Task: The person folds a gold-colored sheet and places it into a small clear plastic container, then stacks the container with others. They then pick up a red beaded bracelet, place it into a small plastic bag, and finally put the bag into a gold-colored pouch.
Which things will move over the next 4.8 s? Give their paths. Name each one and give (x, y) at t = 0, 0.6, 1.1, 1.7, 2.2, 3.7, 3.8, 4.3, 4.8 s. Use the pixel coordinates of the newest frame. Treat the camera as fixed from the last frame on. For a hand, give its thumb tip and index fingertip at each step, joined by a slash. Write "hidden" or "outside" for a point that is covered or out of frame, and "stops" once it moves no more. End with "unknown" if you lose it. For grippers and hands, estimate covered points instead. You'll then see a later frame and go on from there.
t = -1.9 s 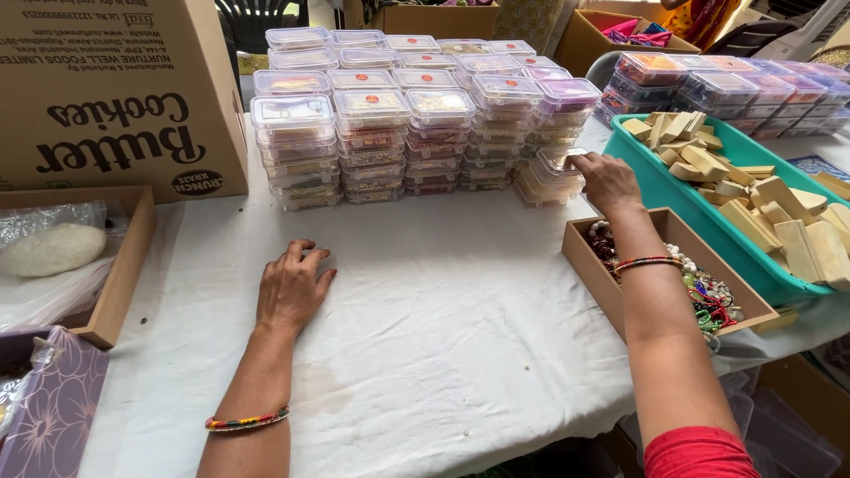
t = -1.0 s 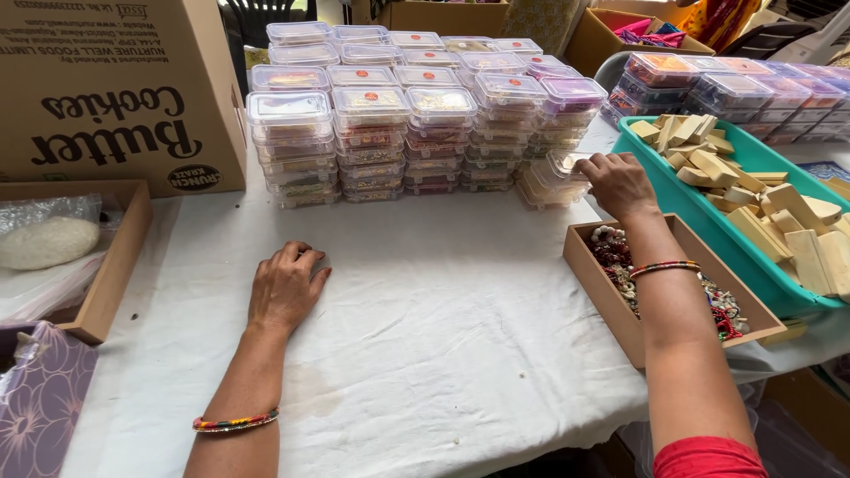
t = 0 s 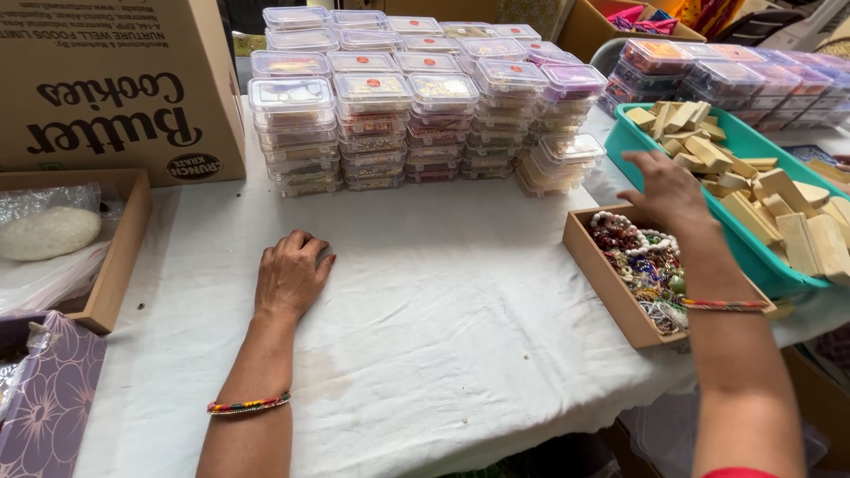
red beaded bracelet: hidden hidden (709, 302) (743, 196) (408, 269) (369, 261) (368, 259) (352, 236) (371, 263)
left hand: (331, 260)/(325, 251) (321, 251)/(318, 241) (321, 251)/(318, 240) (326, 252)/(322, 242) (348, 236)/(369, 231) (353, 239)/(368, 254) (352, 233)/(370, 245) (346, 238)/(352, 218) (359, 243)/(364, 251)
right hand: (618, 198)/(628, 156) (660, 286)/(656, 268) (681, 292)/(690, 271) (771, 166)/(761, 153) (406, 203)/(400, 197) (372, 238)/(375, 235) (374, 235)/(377, 234) (352, 263)/(353, 250) (369, 237)/(377, 235)

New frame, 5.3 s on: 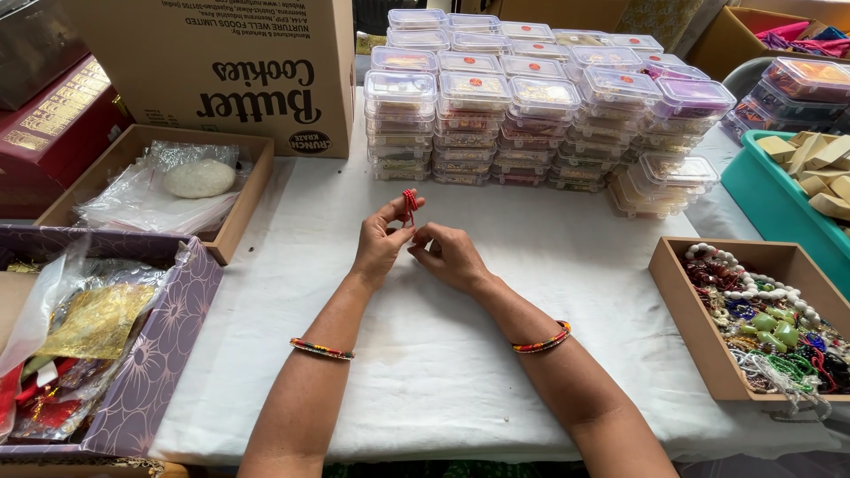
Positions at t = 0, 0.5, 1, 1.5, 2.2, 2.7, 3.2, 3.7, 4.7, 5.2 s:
red beaded bracelet: (409, 207) (417, 223) (423, 226) (421, 225) (428, 227) (416, 227) (422, 237) (430, 232) (418, 234) (411, 232)
left hand: (414, 227)/(418, 194) (419, 231)/(423, 221) (416, 223)/(423, 229) (417, 229)/(425, 234) (422, 234)/(424, 235) (414, 219)/(413, 219) (421, 230)/(420, 226) (431, 231)/(433, 221) (415, 222)/(416, 210) (406, 225)/(409, 222)
right hand: (412, 248)/(418, 239) (428, 228)/(427, 224) (429, 225)/(425, 219) (426, 229)/(425, 220) (434, 224)/(437, 222) (424, 231)/(431, 225) (430, 228)/(432, 224) (438, 224)/(446, 216) (424, 226)/(422, 219) (418, 218)/(417, 214)

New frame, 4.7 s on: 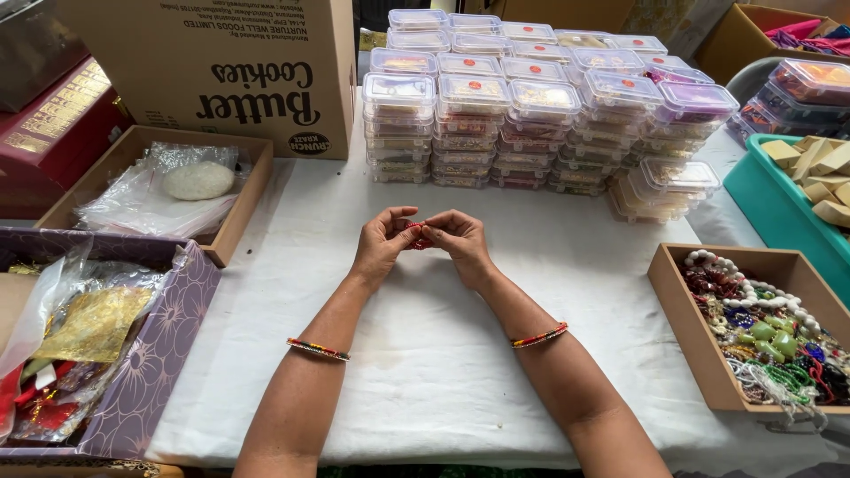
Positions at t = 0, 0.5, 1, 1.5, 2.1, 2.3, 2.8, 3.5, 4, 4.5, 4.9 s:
red beaded bracelet: (420, 236) (413, 234) (415, 229) (413, 225) (406, 207) (407, 206) (406, 204) (412, 207) (412, 210) (407, 212) (404, 217)
left hand: (417, 224)/(418, 212) (408, 227)/(411, 224) (411, 220)/(416, 214) (412, 219)/(415, 213) (404, 202)/(404, 191) (404, 199)/(407, 193) (403, 192)/(404, 190) (403, 193)/(404, 191) (406, 197)/(401, 190) (398, 200)/(387, 184) (195, 173)/(181, 146)
right hand: (426, 228)/(424, 222) (420, 220)/(419, 216) (422, 218)/(418, 218) (417, 223)/(413, 216) (410, 207)/(412, 199) (413, 206)/(413, 201) (413, 202)/(412, 199) (415, 196)/(416, 196) (418, 202)/(415, 199) (414, 208)/(411, 204) (412, 214)/(408, 210)

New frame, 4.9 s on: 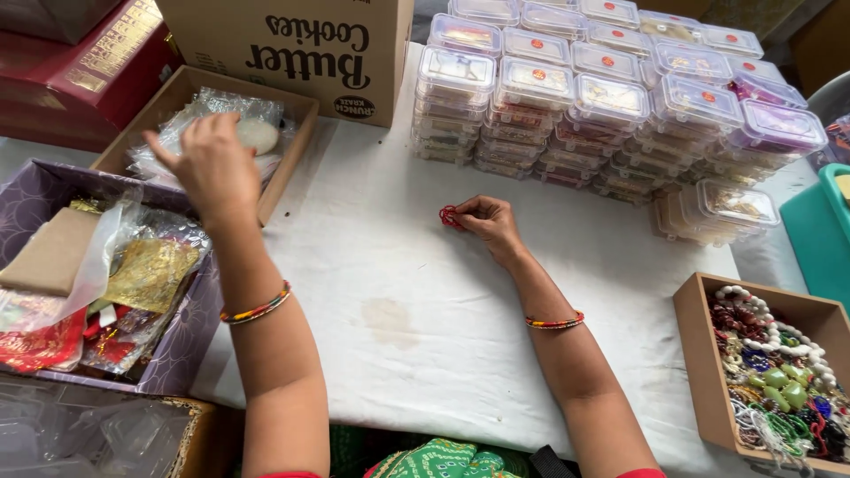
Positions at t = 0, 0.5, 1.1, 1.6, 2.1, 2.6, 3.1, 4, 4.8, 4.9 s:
red beaded bracelet: (450, 216) (451, 215) (449, 215) (449, 214) (449, 214) (450, 215) (450, 216) (452, 218) (483, 196) (483, 195)
small clear plastic bag: hidden hidden hidden hidden (243, 137) (244, 130) (240, 129) (248, 114) (432, 192) (432, 185)
left hand: (242, 146)/(230, 116) (204, 163)/(214, 155) (226, 152)/(218, 145) (250, 171)/(228, 169) (229, 149)/(231, 155) (241, 160)/(244, 162) (241, 174)/(256, 168) (224, 133)/(238, 131) (448, 217)/(448, 217) (447, 213)/(451, 211)
right hand: (459, 215)/(456, 209) (460, 213)/(457, 208) (459, 214)/(456, 209) (458, 211)/(455, 208) (459, 213)/(456, 209) (459, 213)/(456, 209) (459, 214)/(456, 210) (460, 215)/(456, 211) (492, 198)/(492, 193) (490, 198)/(490, 193)

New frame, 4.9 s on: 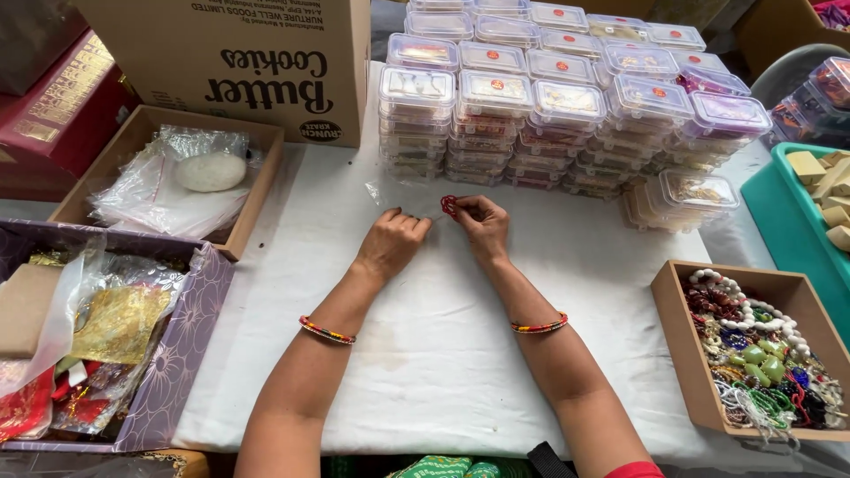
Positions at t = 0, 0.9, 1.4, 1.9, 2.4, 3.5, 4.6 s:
red beaded bracelet: (450, 204) (430, 228) (424, 221) hidden hidden (438, 211) (405, 231)
small clear plastic bag: (398, 199) (402, 204) (408, 202) (401, 198) (398, 201) (437, 192) (430, 211)
left hand: (417, 225)/(421, 223) (415, 220)/(410, 220) (401, 219)/(415, 208) (416, 226)/(429, 210) (409, 226)/(425, 211) (413, 204)/(412, 205) (404, 214)/(406, 211)
right hand: (458, 207)/(457, 202) (434, 227)/(427, 215) (434, 221)/(428, 216) (426, 231)/(423, 224) (420, 239)/(422, 225) (473, 192)/(472, 188) (459, 212)/(459, 207)

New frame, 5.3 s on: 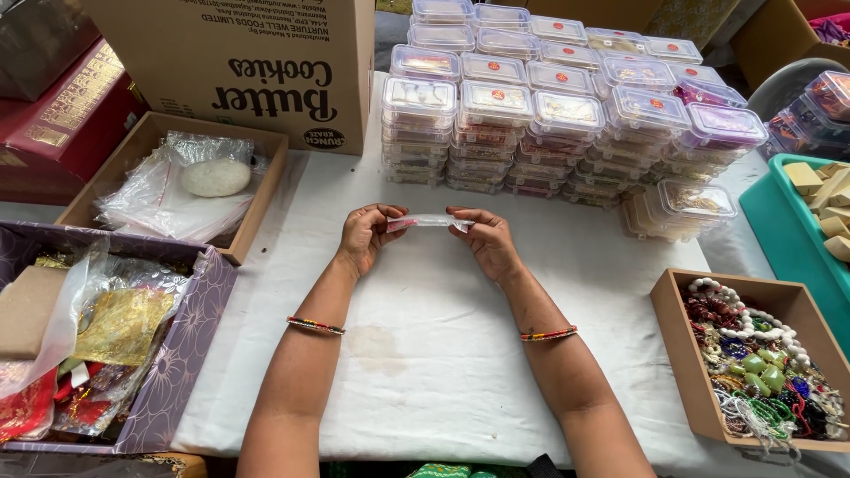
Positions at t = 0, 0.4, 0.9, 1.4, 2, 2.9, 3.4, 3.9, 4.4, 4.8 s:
red beaded bracelet: (397, 224) (417, 221) (428, 238) (432, 246) (435, 237) (431, 223) (434, 218) stops
small clear plastic bag: (429, 220) (439, 213) (448, 222) (450, 231) (437, 224) (432, 216) stops
left hand: (383, 219)/(398, 214) (409, 222)/(408, 217) (429, 240)/(425, 219) (428, 245)/(418, 241) (434, 235)/(436, 217) (432, 228)/(418, 215) (417, 219)/(426, 213) (419, 220)/(416, 203) (417, 218)/(416, 205) (412, 209)/(414, 202)
right hand: (467, 227)/(457, 215) (467, 212)/(466, 212) (472, 210)/(471, 207) (468, 213)/(471, 217) (441, 236)/(438, 224) (446, 225)/(443, 217) (448, 221)/(445, 219) (452, 220)/(451, 218) (443, 225)/(448, 212) (443, 223)/(449, 213)

